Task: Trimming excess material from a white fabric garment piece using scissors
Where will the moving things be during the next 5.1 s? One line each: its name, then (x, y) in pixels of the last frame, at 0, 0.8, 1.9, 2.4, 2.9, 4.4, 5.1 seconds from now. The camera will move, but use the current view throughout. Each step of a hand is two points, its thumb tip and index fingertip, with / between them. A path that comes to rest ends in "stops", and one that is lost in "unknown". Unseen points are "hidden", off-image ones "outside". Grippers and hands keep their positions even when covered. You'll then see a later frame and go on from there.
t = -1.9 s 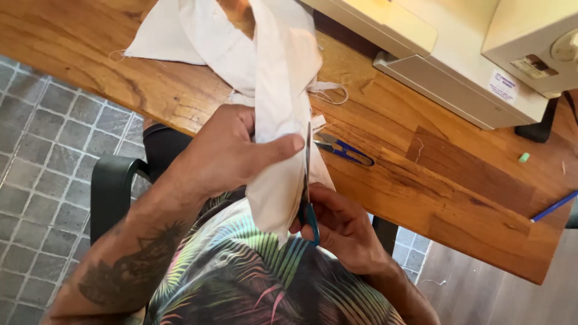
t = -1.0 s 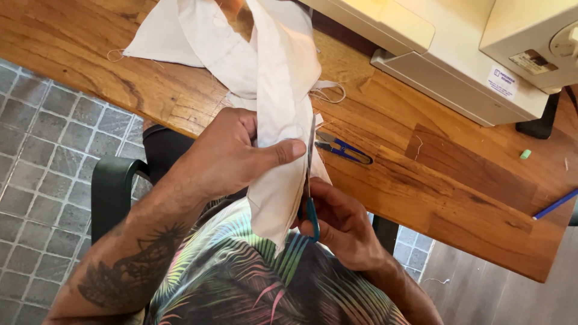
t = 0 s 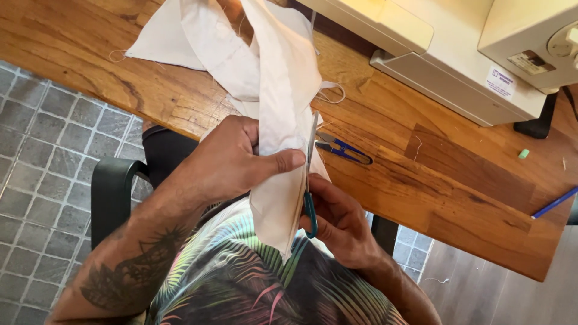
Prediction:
white fabric garment piece: (275, 94) (271, 92) (272, 94) (274, 94) (274, 94) (276, 93) (244, 100)
teal-handled scissors: (308, 181) (306, 181) (311, 182) (313, 181) (311, 182) (357, 99) (282, 257)
left hand: (304, 158)/(298, 161) (301, 140)/(281, 156) (305, 146)/(312, 134) (307, 152)/(299, 153) (306, 160)/(294, 159) (296, 170)/(308, 156) (279, 161)/(282, 156)
right hand: (304, 224)/(297, 178) (301, 221)/(293, 180) (304, 223)/(298, 182) (313, 226)/(302, 182) (310, 228)/(300, 184) (360, 153)/(331, 93) (274, 258)/(263, 213)

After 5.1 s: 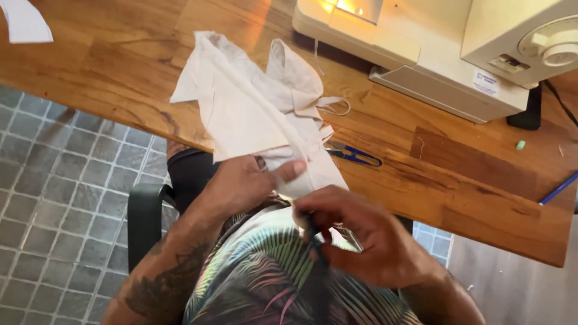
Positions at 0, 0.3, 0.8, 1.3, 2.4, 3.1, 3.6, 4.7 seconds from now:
teal-handled scissors: (316, 246) (327, 213) (331, 205) (324, 196) (319, 191) stops
left hand: (301, 167)/(302, 163) (293, 157)/(295, 140) (303, 165)/(302, 151) (302, 165)/(296, 134) (300, 161)/(295, 135) (300, 161)/(295, 137) (304, 164)/(299, 150) (309, 175)/(305, 166)
right hand: (310, 247)/(296, 209) (344, 247)/(327, 215) (352, 244)/(328, 208) (342, 232)/(321, 203) (343, 228)/(315, 198) (339, 228)/(315, 195) (339, 226)/(319, 193) (336, 227)/(316, 198)

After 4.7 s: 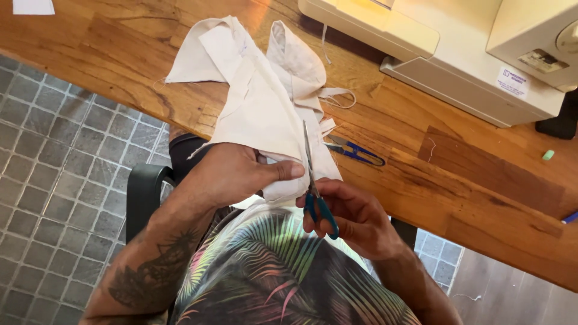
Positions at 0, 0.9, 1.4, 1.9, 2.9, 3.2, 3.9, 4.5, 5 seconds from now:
white fabric garment piece: (268, 108) (257, 113) (252, 116) (259, 110) (255, 106) (256, 107) (261, 110) (262, 113) (264, 114)
teal-handled scissors: (312, 183) (299, 186) (298, 186) (300, 187) (296, 185) (296, 185) (300, 188) (297, 184) (298, 183)
left hand: (302, 170)/(300, 160) (284, 180)/(275, 182) (275, 151)/(279, 143) (285, 152)/(279, 130) (285, 152)/(280, 139) (285, 151)/(278, 127) (288, 160)/(286, 155) (288, 168)/(288, 143) (291, 172)/(292, 142)
right hand: (325, 226)/(308, 194) (311, 225)/(299, 190) (309, 220)/(296, 191) (324, 228)/(299, 195) (306, 223)/(289, 194) (308, 225)/(291, 198) (312, 229)/(298, 201) (313, 225)/(296, 195) (316, 223)/(294, 191)

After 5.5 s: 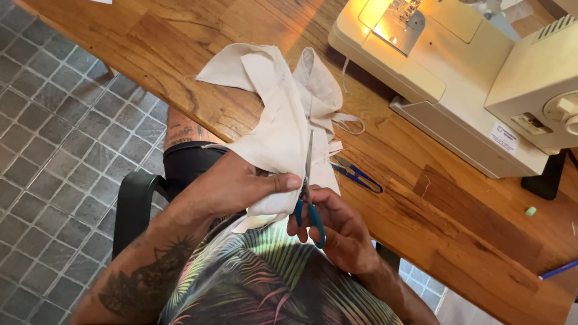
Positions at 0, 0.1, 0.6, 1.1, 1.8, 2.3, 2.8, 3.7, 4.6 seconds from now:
white fabric garment piece: (285, 125) (287, 125) (282, 122) (283, 123) (282, 123) (282, 125) (284, 126) (286, 130) (269, 125)
teal-handled scissors: (306, 191) (307, 191) (304, 189) (301, 192) (301, 190) (300, 192) (303, 190) (306, 191) (295, 196)
left hand: (301, 181)/(301, 175) (302, 182)/(306, 163) (305, 188)/(298, 180) (293, 159)/(289, 145) (297, 158)/(288, 140) (295, 157)/(288, 151) (297, 165)/(293, 154) (301, 174)/(300, 193) (289, 148)/(288, 128)
right hand: (316, 231)/(306, 200) (314, 232)/(305, 200) (310, 231)/(305, 198) (305, 232)/(299, 201) (304, 231)/(297, 199) (304, 233)/(297, 203) (305, 231)/(300, 198) (311, 232)/(305, 198) (299, 229)/(288, 200)

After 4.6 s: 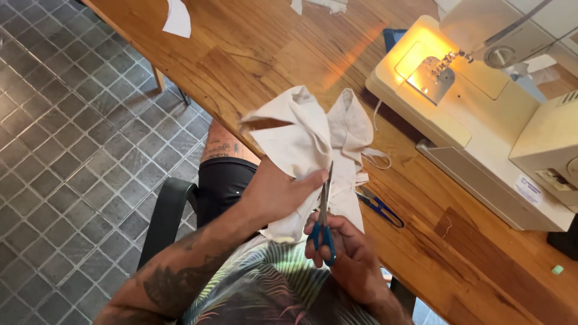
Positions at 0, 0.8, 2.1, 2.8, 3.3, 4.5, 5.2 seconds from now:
white fabric garment piece: (307, 149) (314, 149) (316, 155) (314, 156) (319, 155) (343, 150) (337, 160)
teal-handled scissors: (322, 217) (324, 218) (326, 212) (327, 213) (330, 216) (350, 232) (401, 239)
left hand: (323, 171)/(323, 153) (318, 165)/(316, 164) (326, 175)/(319, 153) (328, 179)/(318, 156) (332, 189)/(328, 153) (349, 162)/(319, 169) (342, 237)/(323, 222)
right hand: (324, 248)/(315, 220) (329, 253)/(316, 224) (324, 249)/(319, 221) (324, 249)/(323, 217) (324, 254)/(328, 225) (342, 267)/(343, 242) (358, 216)/(362, 218)

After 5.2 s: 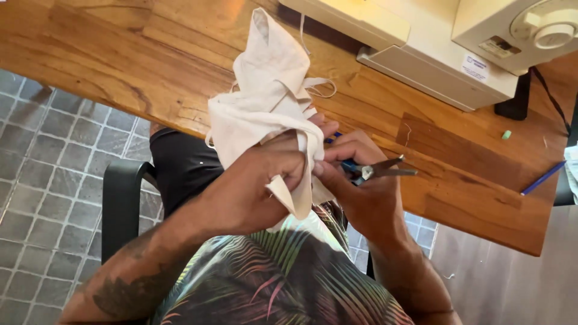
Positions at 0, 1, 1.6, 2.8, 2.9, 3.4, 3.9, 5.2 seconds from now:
white fabric garment piece: (271, 110) (281, 131) (275, 112) (274, 102) (273, 102) (269, 105) stops
teal-handled scissors: (366, 172) (350, 187) (347, 153) (301, 182) (301, 182) (298, 185) (295, 186) (293, 185)
left hand: (306, 193)/(279, 188) (289, 115)/(300, 79) (298, 158)/(292, 146) (289, 159)/(280, 133) (291, 160)/(280, 135) (283, 146)/(282, 141) (284, 150)/(282, 148) (281, 151)/(272, 139)
right hand: (316, 164)/(321, 164) (301, 202)/(311, 198) (330, 172)/(329, 150) (313, 224)/(293, 192) (313, 225)/(292, 190) (310, 225)/(296, 189) (304, 229)/(293, 190) (305, 229)/(294, 190)

